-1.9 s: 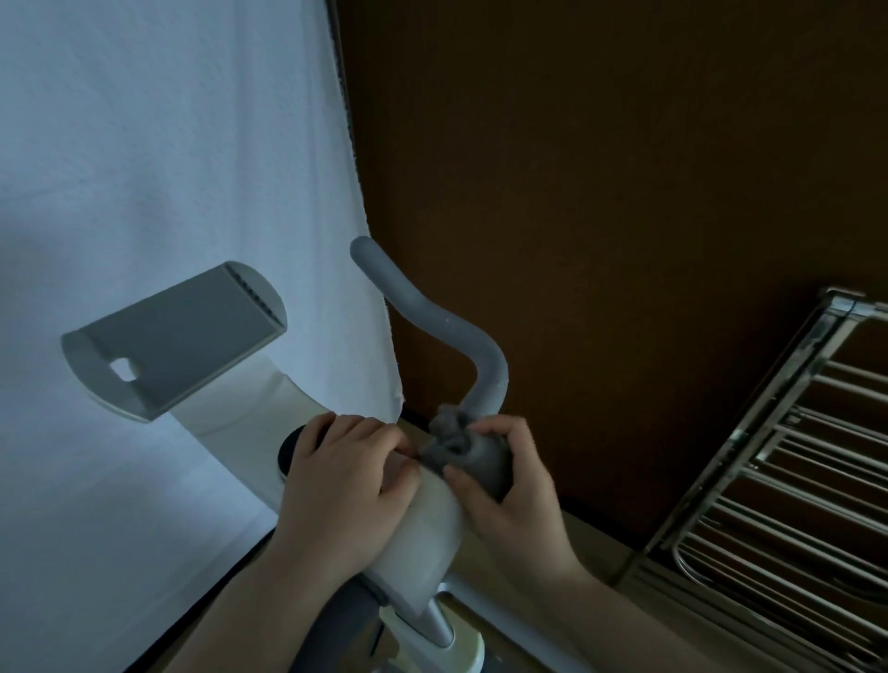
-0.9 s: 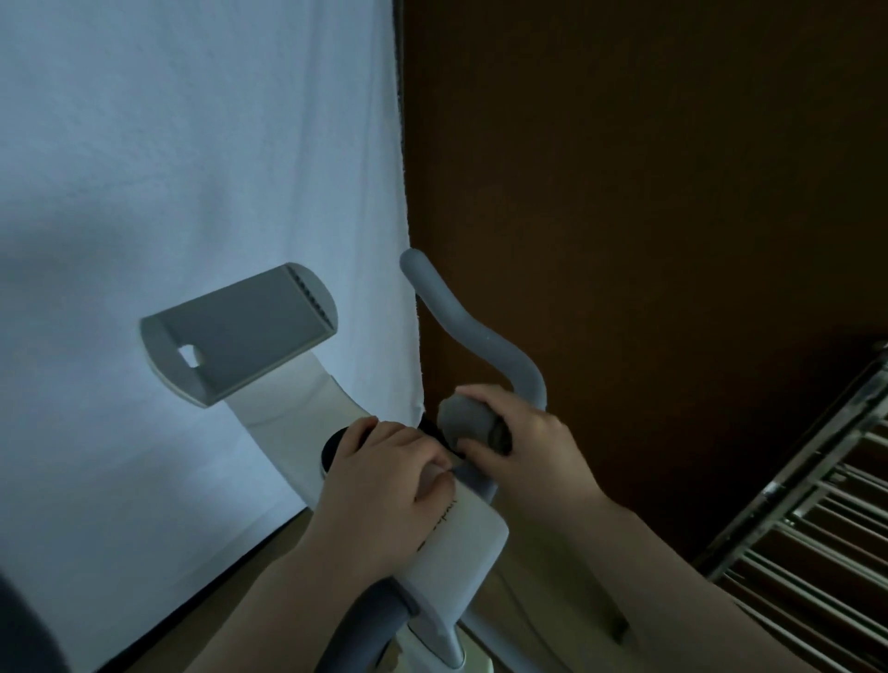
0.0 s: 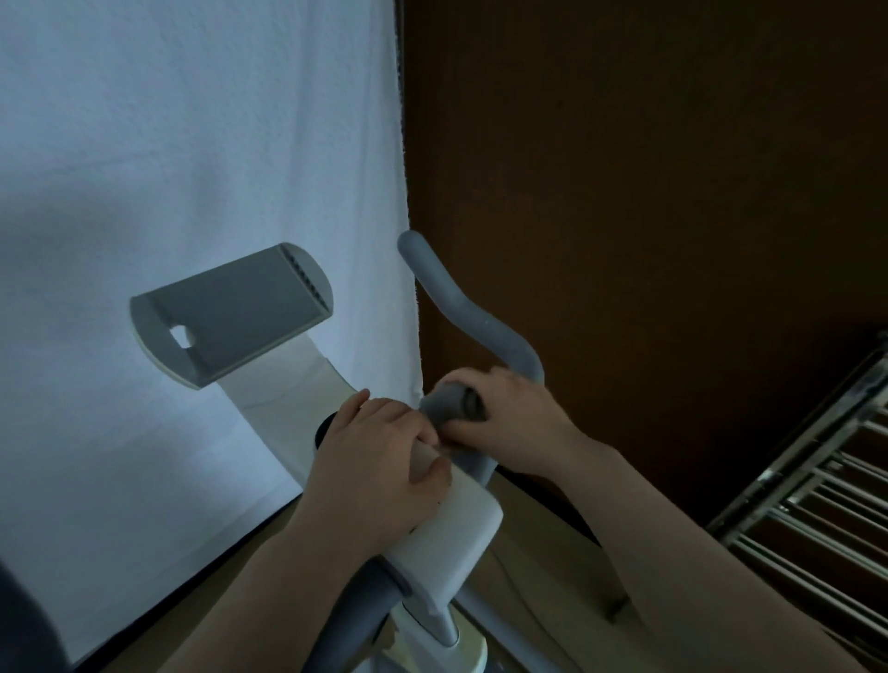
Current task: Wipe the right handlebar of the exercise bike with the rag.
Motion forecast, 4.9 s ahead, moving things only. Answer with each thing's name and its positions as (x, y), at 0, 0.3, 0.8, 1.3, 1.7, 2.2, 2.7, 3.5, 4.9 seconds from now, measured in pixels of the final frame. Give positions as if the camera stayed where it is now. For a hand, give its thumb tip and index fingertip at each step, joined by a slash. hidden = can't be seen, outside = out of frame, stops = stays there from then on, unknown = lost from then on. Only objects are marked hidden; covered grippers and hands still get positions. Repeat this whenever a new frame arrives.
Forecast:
gray rag: (451, 408) (452, 422) (542, 423) (550, 416) (546, 415) (564, 392) (537, 439) (516, 464) (475, 427)
left hand: (450, 450)/(436, 449) (455, 454)/(428, 436) (464, 456)/(473, 449) (512, 458)/(501, 422) (505, 457)/(497, 422) (517, 431)/(516, 398) (494, 416)/(506, 411) (459, 432)/(479, 419) (446, 442)/(455, 453)
right hand: (440, 427)/(435, 388) (445, 445)/(436, 389) (514, 442)/(549, 411) (520, 424)/(562, 402) (515, 426)/(548, 395) (539, 401)/(575, 374) (512, 440)/(548, 430) (491, 474)/(524, 439) (467, 449)/(456, 397)

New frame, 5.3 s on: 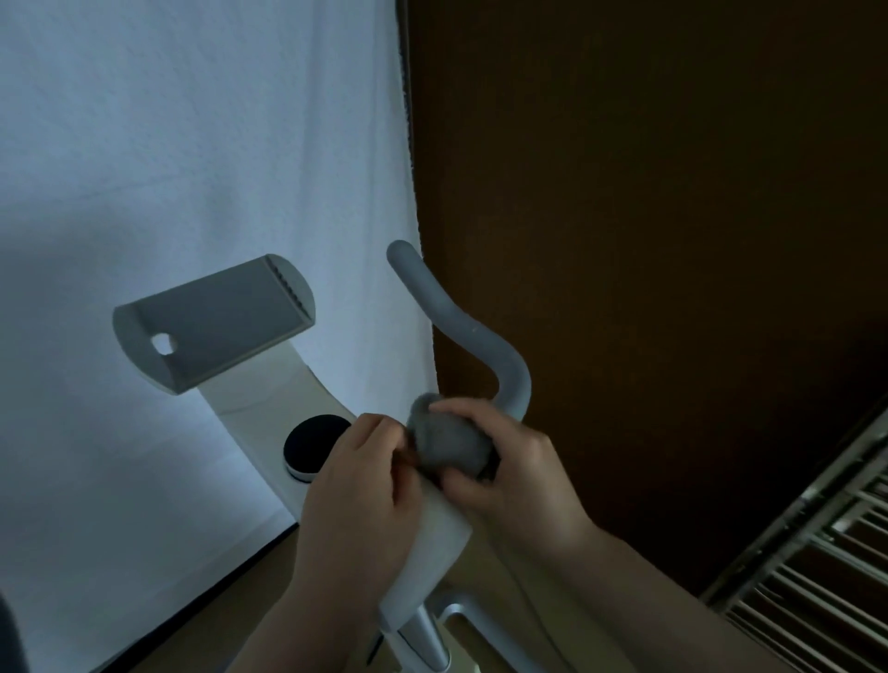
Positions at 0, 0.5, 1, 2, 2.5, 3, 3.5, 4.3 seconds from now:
gray rag: (450, 440) (449, 440) (507, 415) (460, 428) (462, 442) (461, 444) (468, 443) (494, 431)
left hand: (407, 461)/(417, 467) (408, 460)/(417, 467) (419, 469)/(431, 455) (409, 467)/(429, 456) (415, 466)/(427, 465) stops
right hand: (446, 460)/(441, 400) (439, 463)/(446, 402) (478, 436)/(503, 389) (437, 454)/(457, 390) (459, 458)/(453, 402) (461, 460)/(460, 402) (448, 455)/(453, 403) (461, 460)/(491, 407)

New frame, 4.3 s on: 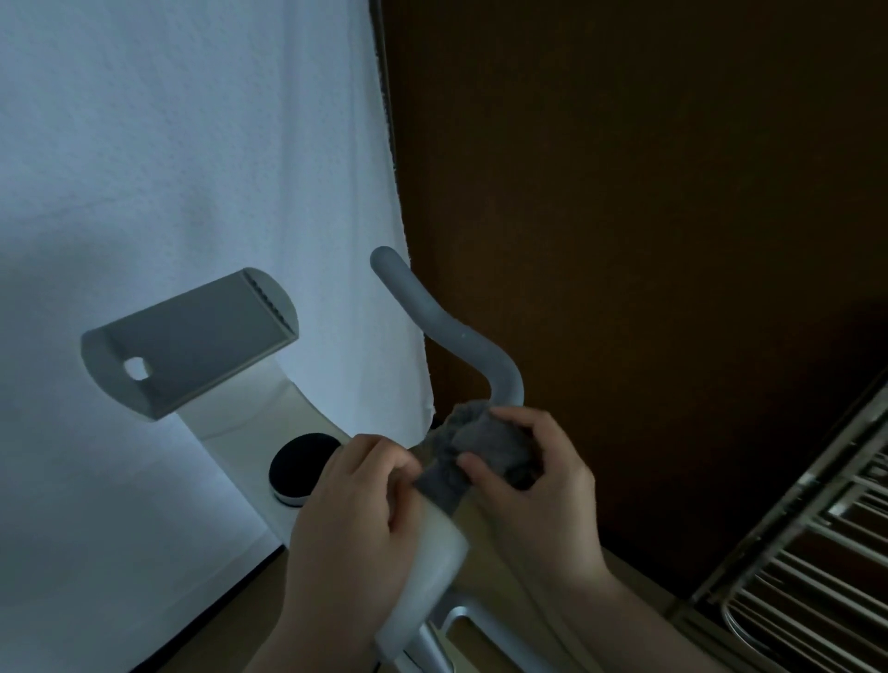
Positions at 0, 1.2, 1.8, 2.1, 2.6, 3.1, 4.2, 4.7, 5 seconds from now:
gray rag: (487, 443) (454, 457) (503, 437) (510, 434) (501, 431) (496, 433) (517, 417) (511, 415) (522, 417)
left hand: (409, 488)/(420, 484) (408, 482)/(418, 483) (408, 490)/(424, 485) (420, 492)/(434, 483) (440, 431)/(459, 430) (444, 428)/(456, 428) (461, 436)/(467, 440) stops
right hand: (454, 474)/(483, 418) (427, 476)/(437, 437) (481, 460)/(510, 418) (501, 440)/(534, 415) (489, 441)/(505, 413) (478, 433)/(494, 413) (514, 402)/(535, 403) (490, 413)/(516, 393) (493, 405)/(517, 388)

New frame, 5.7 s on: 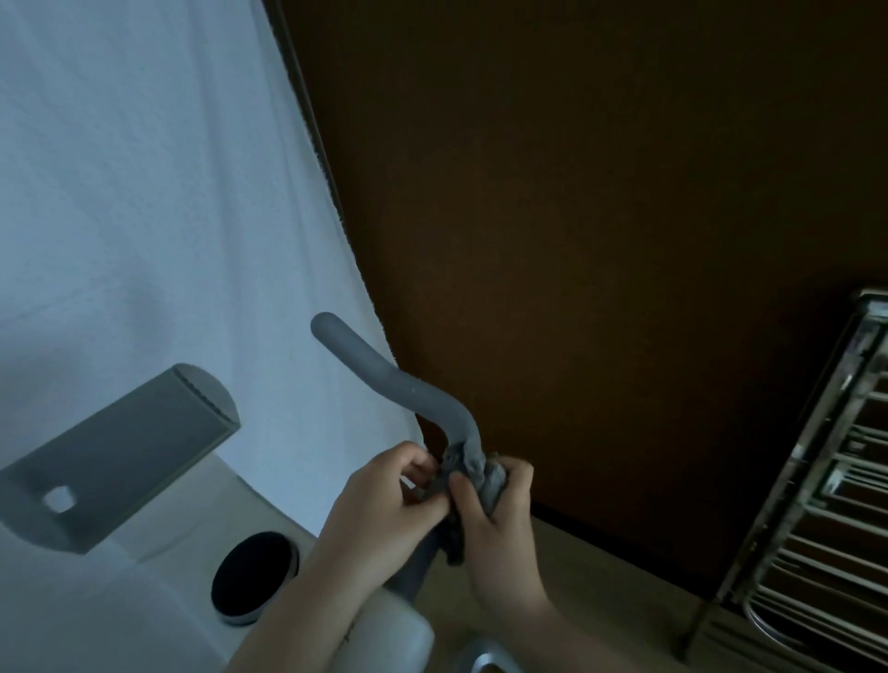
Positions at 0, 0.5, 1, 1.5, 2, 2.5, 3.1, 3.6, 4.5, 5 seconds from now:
gray rag: (472, 486) (485, 450) (492, 441) (487, 428) (479, 439) (484, 439) (456, 446) (440, 466) (408, 501) (425, 477)
left hand: (458, 479)/(447, 475) (447, 490)/(446, 477) (449, 487)/(445, 476) (451, 483)/(445, 473) (451, 484)/(446, 475) (450, 483)/(445, 475) (413, 473)/(423, 461) (369, 503)/(385, 499) (367, 482)/(370, 458) (413, 485)/(402, 479)
right hand: (448, 470)/(473, 460) (463, 443)/(481, 412) (471, 432)/(478, 417) (473, 418)/(483, 394) (476, 412)/(473, 405) (468, 426)/(482, 406) (438, 452)/(449, 428) (438, 484)/(430, 432) (430, 439)/(405, 453) (410, 459)/(404, 445)

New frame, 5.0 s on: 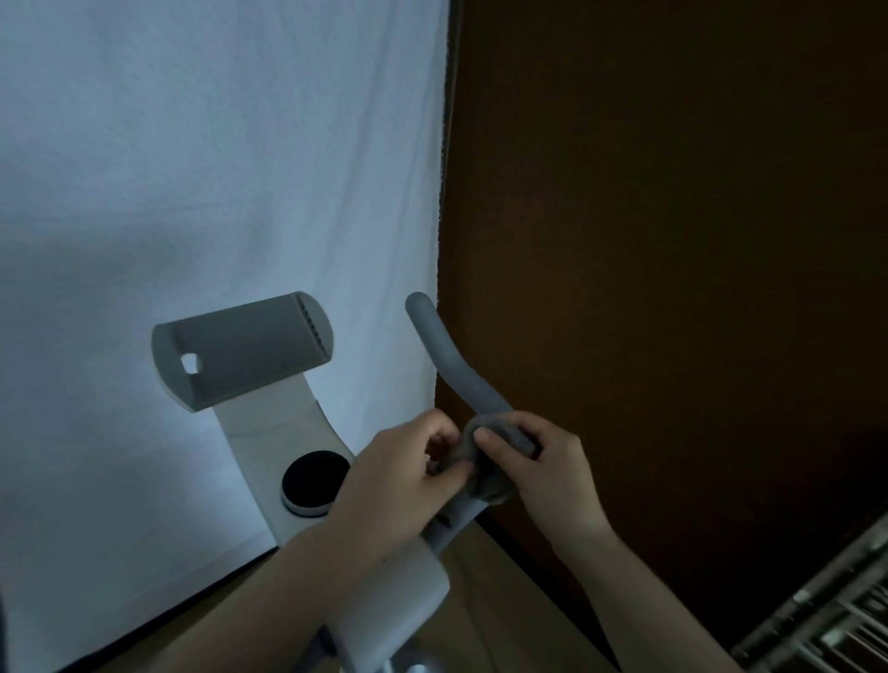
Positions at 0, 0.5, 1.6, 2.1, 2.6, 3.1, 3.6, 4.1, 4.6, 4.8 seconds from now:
gray rag: (484, 457) (480, 426) (469, 495) (481, 482) (483, 468) (473, 477) (487, 452) (492, 454) (491, 455) (492, 442)
left hand: (474, 459)/(466, 450) (448, 409)/(461, 379) (452, 445)/(468, 439) (446, 447)/(462, 445) (458, 457)/(476, 458) (451, 446)/(465, 451) (450, 449)/(463, 452) (464, 464)/(471, 466) (456, 461)/(466, 466) (456, 461)/(466, 466)
right hand: (476, 437)/(473, 425) (484, 422)/(523, 422) (466, 498)/(457, 450) (493, 467)/(527, 438) (472, 453)/(536, 425) (457, 472)/(529, 447) (494, 436)/(545, 412) (485, 438)/(537, 417) (493, 444)/(532, 420) (501, 416)/(523, 392)

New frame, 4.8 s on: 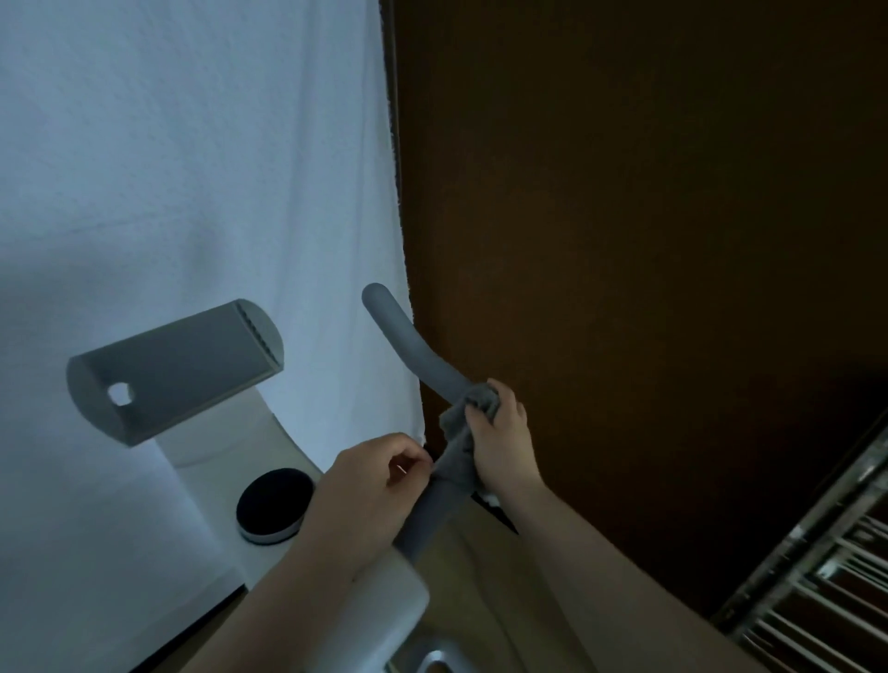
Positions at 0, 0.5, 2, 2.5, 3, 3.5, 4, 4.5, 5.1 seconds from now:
gray rag: (465, 433) (462, 426) (446, 398) (439, 393) (443, 394) (421, 383) (430, 387) stops
left hand: (426, 460)/(437, 464) (436, 464)/(446, 467) (439, 456)/(444, 461) (439, 463)/(446, 468) (450, 469)/(447, 466) stops
right hand: (473, 404)/(494, 376) (465, 392)/(487, 363) (440, 382)/(436, 355) (435, 371)/(429, 344) (443, 378)/(436, 352) (424, 355)/(417, 337) (435, 367)/(433, 340) (440, 363)/(433, 343) (438, 364)/(430, 348)

